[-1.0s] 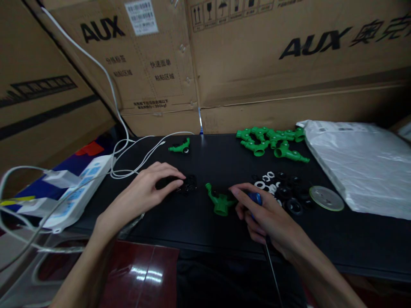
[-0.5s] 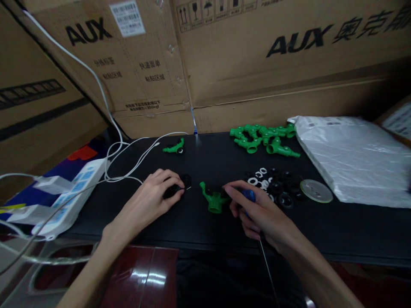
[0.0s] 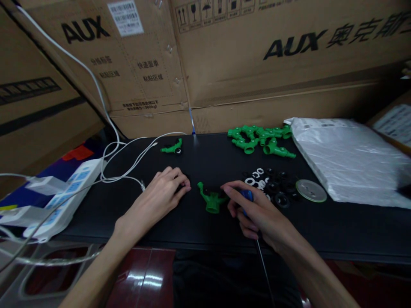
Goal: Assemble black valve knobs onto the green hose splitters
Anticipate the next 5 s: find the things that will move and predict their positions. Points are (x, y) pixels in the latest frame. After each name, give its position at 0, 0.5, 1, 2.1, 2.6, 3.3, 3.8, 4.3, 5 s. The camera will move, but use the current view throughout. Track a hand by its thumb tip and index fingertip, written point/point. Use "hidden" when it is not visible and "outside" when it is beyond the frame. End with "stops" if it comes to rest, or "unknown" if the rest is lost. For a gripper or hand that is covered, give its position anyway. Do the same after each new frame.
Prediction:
blue-handled screwdriver: (258, 240) (258, 240) (262, 237) (274, 131) (275, 129) (276, 128) (275, 128) (272, 128) (245, 129)
small metal screw: (189, 188) (195, 172) (227, 184) (228, 190) (224, 192) stops
left hand: (188, 188)/(188, 188) (197, 174)/(197, 173) (223, 184)/(226, 186) (223, 193)/(231, 193) (222, 193)/(227, 194) (223, 196)/(225, 194) stops
right hand: (222, 185)/(221, 189) (226, 183)/(223, 189) (232, 181)/(227, 186) (305, 14)/(277, 59) unknown

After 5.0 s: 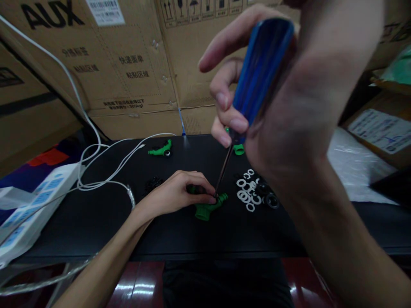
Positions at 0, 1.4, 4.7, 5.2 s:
blue-handled screwdriver: (236, 133) (201, 125) (220, 115) (202, 89)
left hand: (215, 203)/(215, 201) (217, 202)/(216, 192) stops

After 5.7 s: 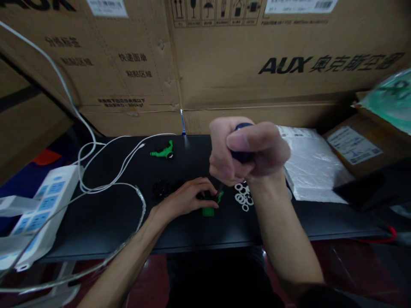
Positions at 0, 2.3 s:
blue-handled screwdriver: (234, 167) (247, 156)
right hand: (227, 139)/(240, 172) (253, 105)/(245, 130)

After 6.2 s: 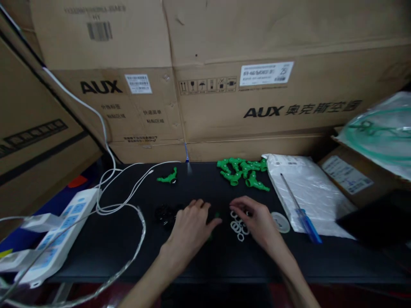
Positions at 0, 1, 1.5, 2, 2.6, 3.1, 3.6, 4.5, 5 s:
green Y-shaped hose splitter: (214, 220) (221, 218) (228, 225) (222, 232) (221, 233) (221, 227) (221, 224) (227, 240) (279, 265)
left hand: (221, 212)/(214, 205) (219, 222)/(222, 212) (225, 225)/(230, 217) (223, 226)/(226, 218) (227, 220)/(229, 219) (224, 220)/(226, 217) (222, 222)/(223, 220) (238, 242)/(240, 235) (246, 225)/(251, 219)
right hand: (231, 201)/(231, 204) (233, 215)/(233, 214) (234, 216)/(231, 211) (229, 219)/(226, 216) (226, 219)/(225, 215) (228, 215)/(226, 217) (228, 224)/(225, 220) (217, 250)/(217, 234) (274, 272)/(274, 256)

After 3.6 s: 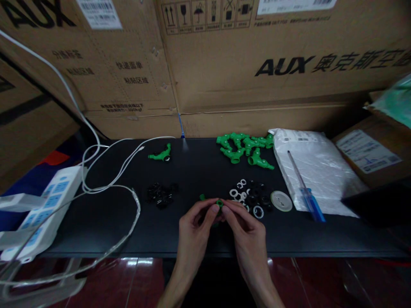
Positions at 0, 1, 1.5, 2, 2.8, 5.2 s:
green Y-shaped hose splitter: (216, 209) (222, 225) (276, 248) (291, 231) (239, 190) (214, 165)
left hand: (217, 207)/(219, 204) (234, 228)/(237, 221) (244, 208)/(249, 202) (245, 207)/(247, 204) (230, 170)/(235, 173) (217, 163)/(221, 161)
right hand: (224, 209)/(220, 204) (211, 235)/(212, 218) (272, 256)/(271, 237) (305, 239)/(321, 216) (245, 193)/(242, 174) unknown

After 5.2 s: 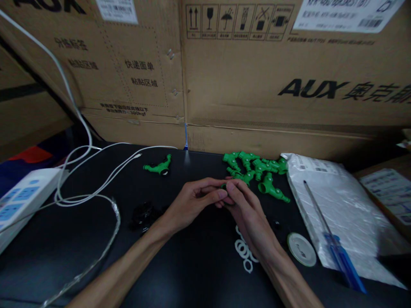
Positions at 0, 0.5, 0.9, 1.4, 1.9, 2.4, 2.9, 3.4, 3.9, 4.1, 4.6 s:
green Y-shaped hose splitter: (223, 193) (223, 195) (225, 195) (226, 184) (223, 188) (222, 190) (220, 190) (221, 185) (211, 209) stops
left hand: (229, 193)/(232, 189) (223, 190)/(223, 195) (224, 187)/(230, 189) (209, 174)/(214, 172) (209, 174)/(213, 174) (209, 174)/(213, 173) (208, 174)/(213, 173) (202, 169)/(209, 168) (217, 182)/(225, 185) (219, 181)/(226, 186) (215, 183)/(219, 181)

